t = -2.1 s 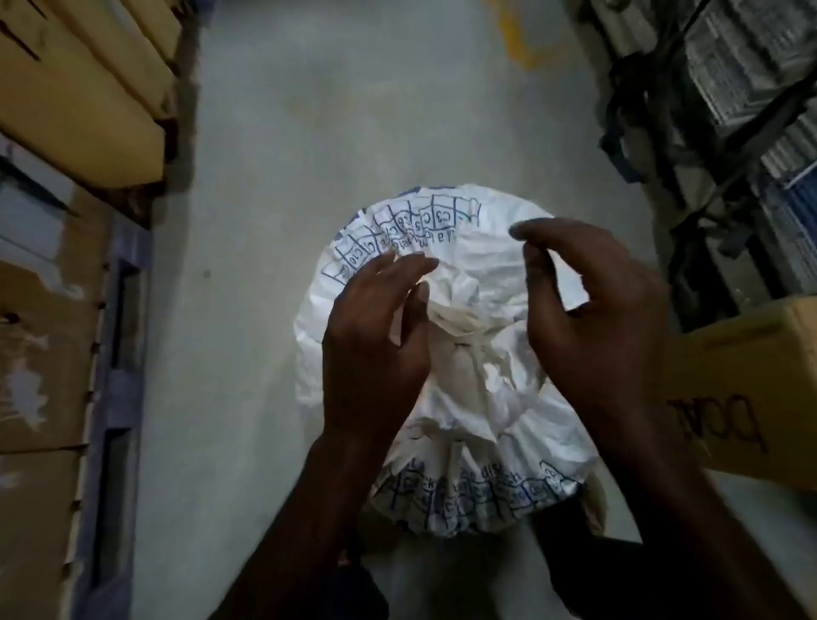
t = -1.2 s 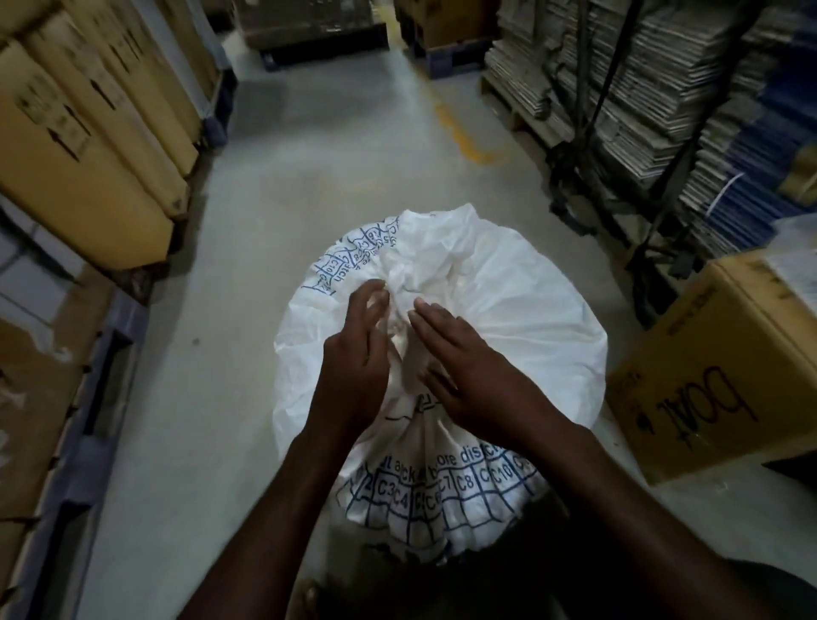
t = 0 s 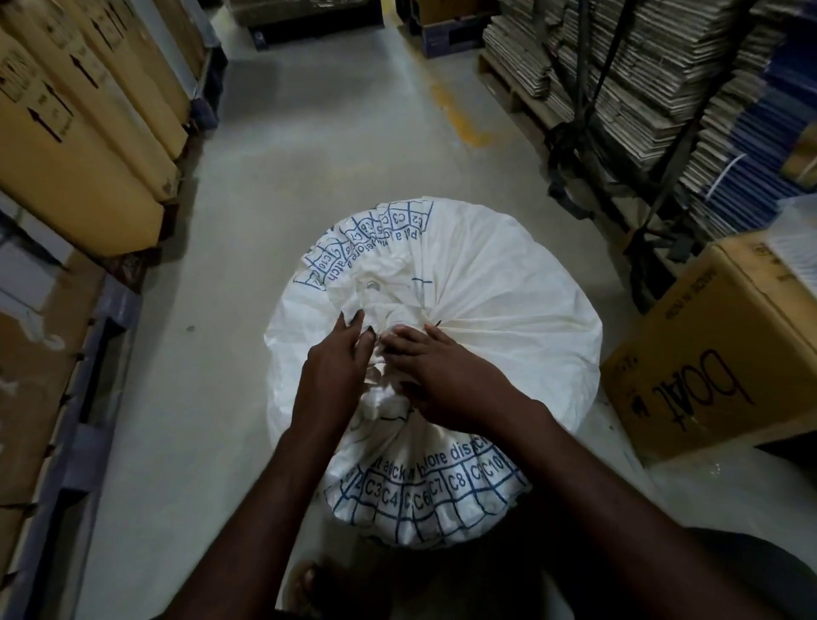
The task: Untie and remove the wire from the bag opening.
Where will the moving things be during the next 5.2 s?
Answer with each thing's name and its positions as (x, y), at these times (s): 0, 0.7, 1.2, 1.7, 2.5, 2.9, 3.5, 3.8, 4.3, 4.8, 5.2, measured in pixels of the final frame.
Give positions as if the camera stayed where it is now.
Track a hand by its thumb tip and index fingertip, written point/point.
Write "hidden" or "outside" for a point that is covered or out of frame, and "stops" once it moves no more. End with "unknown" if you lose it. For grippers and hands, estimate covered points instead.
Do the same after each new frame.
white woven sack with blue print: (431, 368) (435, 361) (439, 359) (432, 354) (431, 351) (430, 350) (431, 348) (432, 351) (430, 347) (421, 351) (413, 349)
thin black wire: hidden hidden hidden hidden hidden (443, 321) (443, 321) (435, 321) (461, 297) (520, 318) (618, 421)
left hand: (368, 332)/(373, 332) (339, 276)/(328, 269) (408, 270)/(380, 233) (432, 341)/(433, 278) (426, 286)/(394, 230) (410, 282)/(417, 254) (380, 263)/(365, 258) (377, 279)/(361, 298) (374, 262)/(360, 256) (392, 300)/(379, 307) (530, 419)/(527, 364)
right hand: (398, 380)/(376, 348) (460, 310)/(440, 278) (406, 392)/(416, 265) (434, 301)/(460, 298) (465, 283)/(441, 229) (441, 271)/(455, 215) (456, 309)/(462, 307) (437, 322)/(443, 309) (489, 293)/(475, 293) (573, 334)/(570, 320) (659, 443)/(655, 411)

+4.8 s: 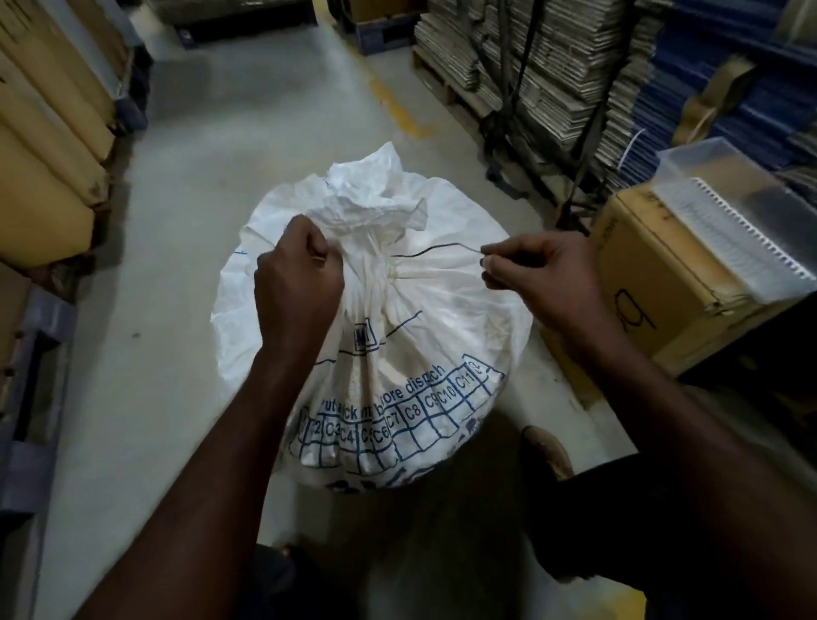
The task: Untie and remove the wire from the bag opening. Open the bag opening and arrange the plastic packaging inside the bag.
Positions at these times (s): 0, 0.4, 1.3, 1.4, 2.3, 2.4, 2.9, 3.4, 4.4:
white woven sack with blue print: (373, 320) (365, 319) (365, 319) (365, 319) (365, 319) (365, 319) (365, 319) (385, 323) (390, 316)
thin black wire: (440, 247) (509, 298) outside outside outside (815, 208) outside hidden hidden
left hand: (331, 249)/(319, 254) (456, 333)/(449, 286) (780, 150)/(801, 130) (796, 149)/(810, 136) (748, 176)/(769, 161) (750, 175)/(771, 165) (555, 217)/(580, 204) (320, 244)/(339, 216) (314, 278)/(314, 260)
right hand: (489, 262)/(486, 251) (551, 325)/(547, 302) outside outside outside outside (615, 213)/(606, 201) (394, 225)/(381, 213) (354, 360)/(326, 353)

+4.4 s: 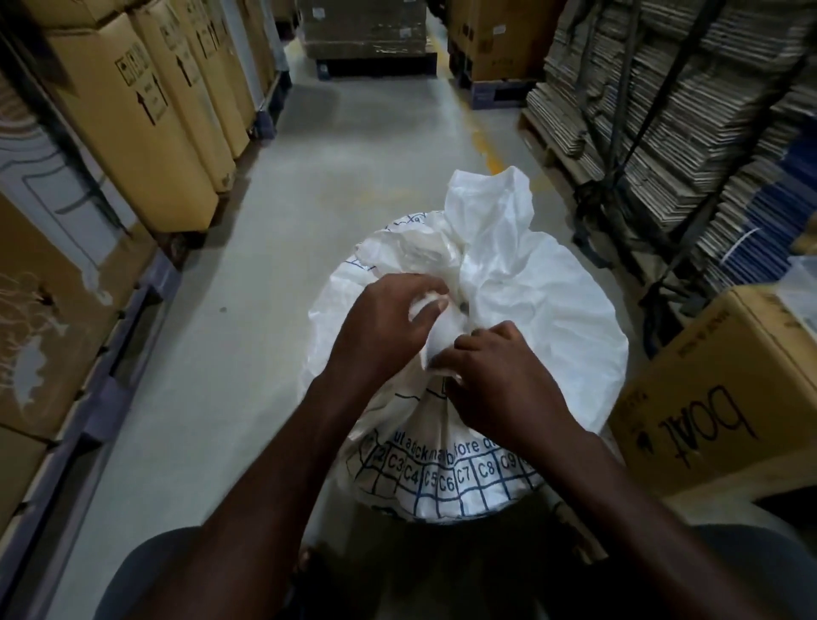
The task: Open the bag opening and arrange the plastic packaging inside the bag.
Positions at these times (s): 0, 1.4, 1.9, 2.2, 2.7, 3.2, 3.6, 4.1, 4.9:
left hand: (440, 301)/(441, 285) (451, 367)/(377, 292) (453, 334)/(468, 307) (457, 387)/(419, 288) (458, 357)/(413, 290) (462, 301)/(473, 255) (373, 258)/(408, 221) (415, 281)/(426, 219) (375, 193)/(417, 158)
right hand: (458, 386)/(432, 372) (480, 372)/(547, 321) (478, 332)/(465, 295) (461, 384)/(515, 296) (475, 390)/(525, 313) (497, 319)/(483, 295) (554, 294)/(535, 238) (541, 290)/(529, 227) (538, 207)/(506, 184)

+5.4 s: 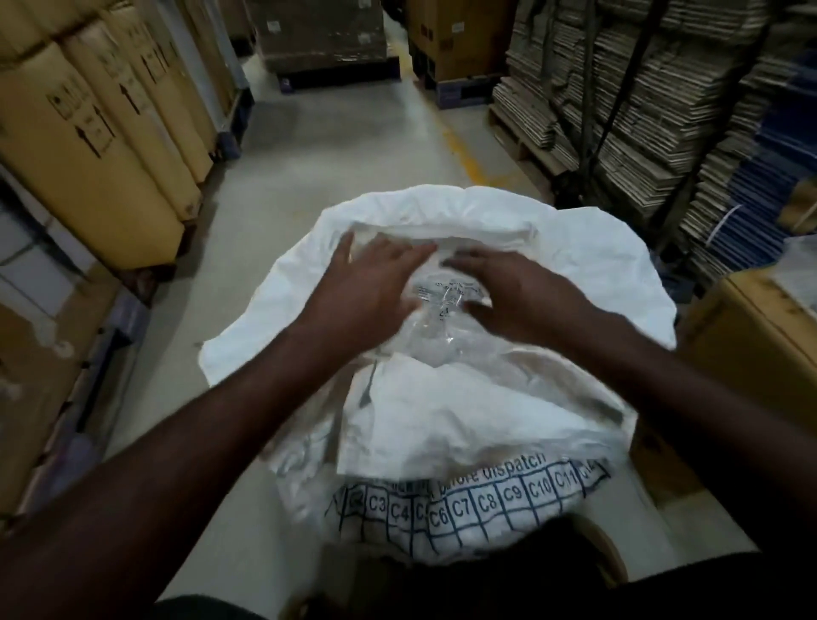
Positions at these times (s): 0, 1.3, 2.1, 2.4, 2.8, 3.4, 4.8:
white woven sack with blue print: (444, 360) (439, 411) (449, 422) (441, 416) (440, 412) (437, 412) (444, 402)
left hand: (424, 300)/(433, 238) (421, 494)/(419, 416) (496, 502)/(454, 385) (405, 446)/(426, 403) (401, 449)/(437, 405) (386, 456)/(400, 447) (404, 447)/(391, 466)
right hand: (460, 307)/(440, 257) (503, 503)/(463, 418) (541, 435)/(500, 393) (498, 457)/(471, 404) (484, 475)/(469, 419) (485, 471)/(477, 445) (486, 451)/(466, 449)

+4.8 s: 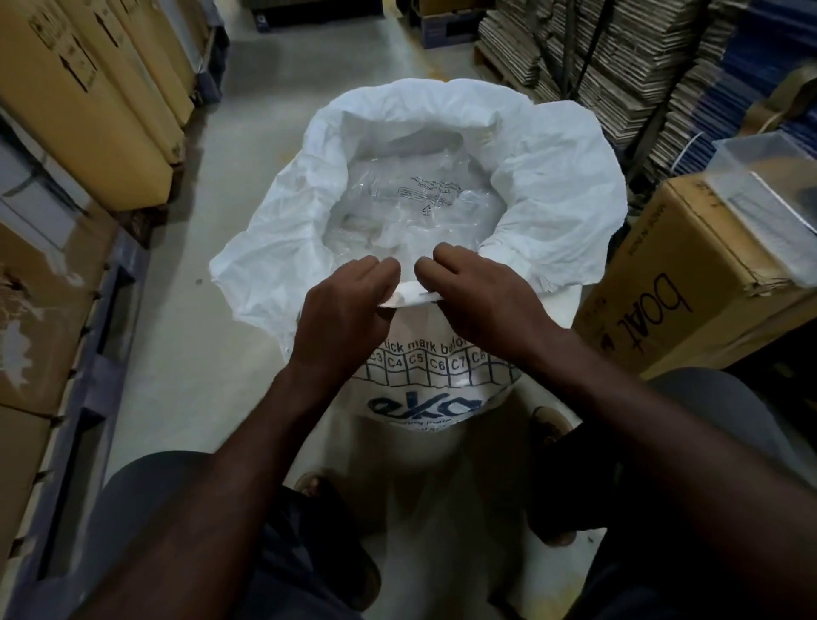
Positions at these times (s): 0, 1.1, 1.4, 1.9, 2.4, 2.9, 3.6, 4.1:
white woven sack with blue print: (419, 249) (415, 256) (416, 255) (424, 249) (433, 241) (432, 246) (427, 255) (447, 256)
left hand: (390, 288)/(379, 293) (431, 315)/(435, 285) (425, 326)/(427, 284) (522, 320)/(494, 318) (549, 278)/(538, 248) (568, 328)/(536, 269) (571, 310)/(552, 294) (523, 232)/(614, 141)
right hand: (452, 291)/(435, 282) (467, 285)/(452, 268) (550, 238)/(601, 201) (554, 255)/(583, 206) (567, 257)/(583, 215) (552, 238)/(558, 228) (548, 245)/(573, 232) (558, 235)/(602, 195)

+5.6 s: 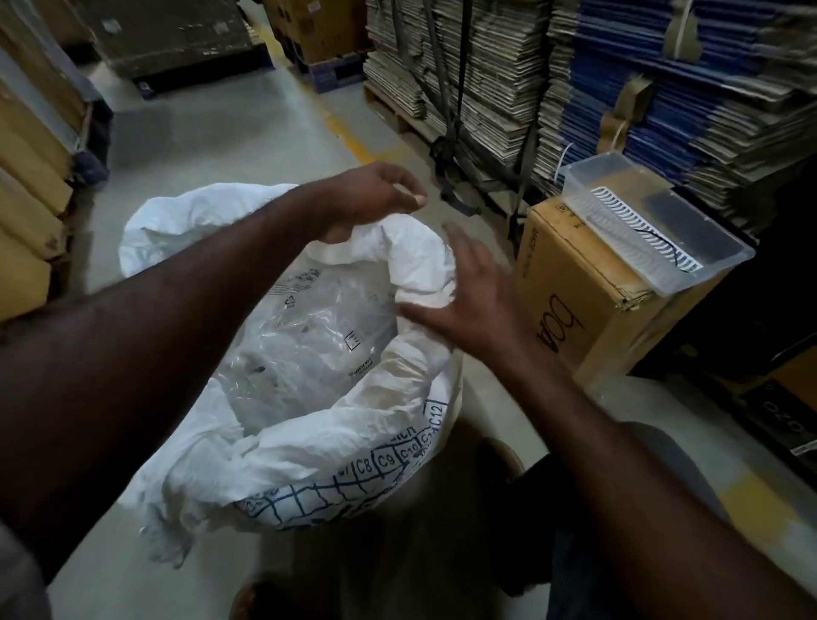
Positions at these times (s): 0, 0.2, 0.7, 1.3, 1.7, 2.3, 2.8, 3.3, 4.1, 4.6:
white woven sack with blue print: (299, 358) (296, 353) (300, 350) (301, 335) (286, 336) (287, 331) (289, 340) (277, 349) (261, 349) (273, 359)
left hand: (422, 206)/(421, 204) (430, 208)/(426, 203) (445, 212)/(409, 240) (474, 269)/(468, 275) (483, 247)/(425, 268) (449, 236)/(453, 230) (383, 418)/(369, 392) (330, 440)/(336, 413) (273, 425)/(256, 394) (91, 458)/(57, 458)
right hand: (405, 304)/(444, 225) (433, 290)/(437, 248) (445, 313)/(460, 273) (459, 287)/(445, 285) (408, 333)/(452, 297) (462, 368)/(434, 337) (438, 370)/(425, 334) (382, 417)/(335, 362) (319, 435)/(295, 380) (316, 441)/(286, 406)

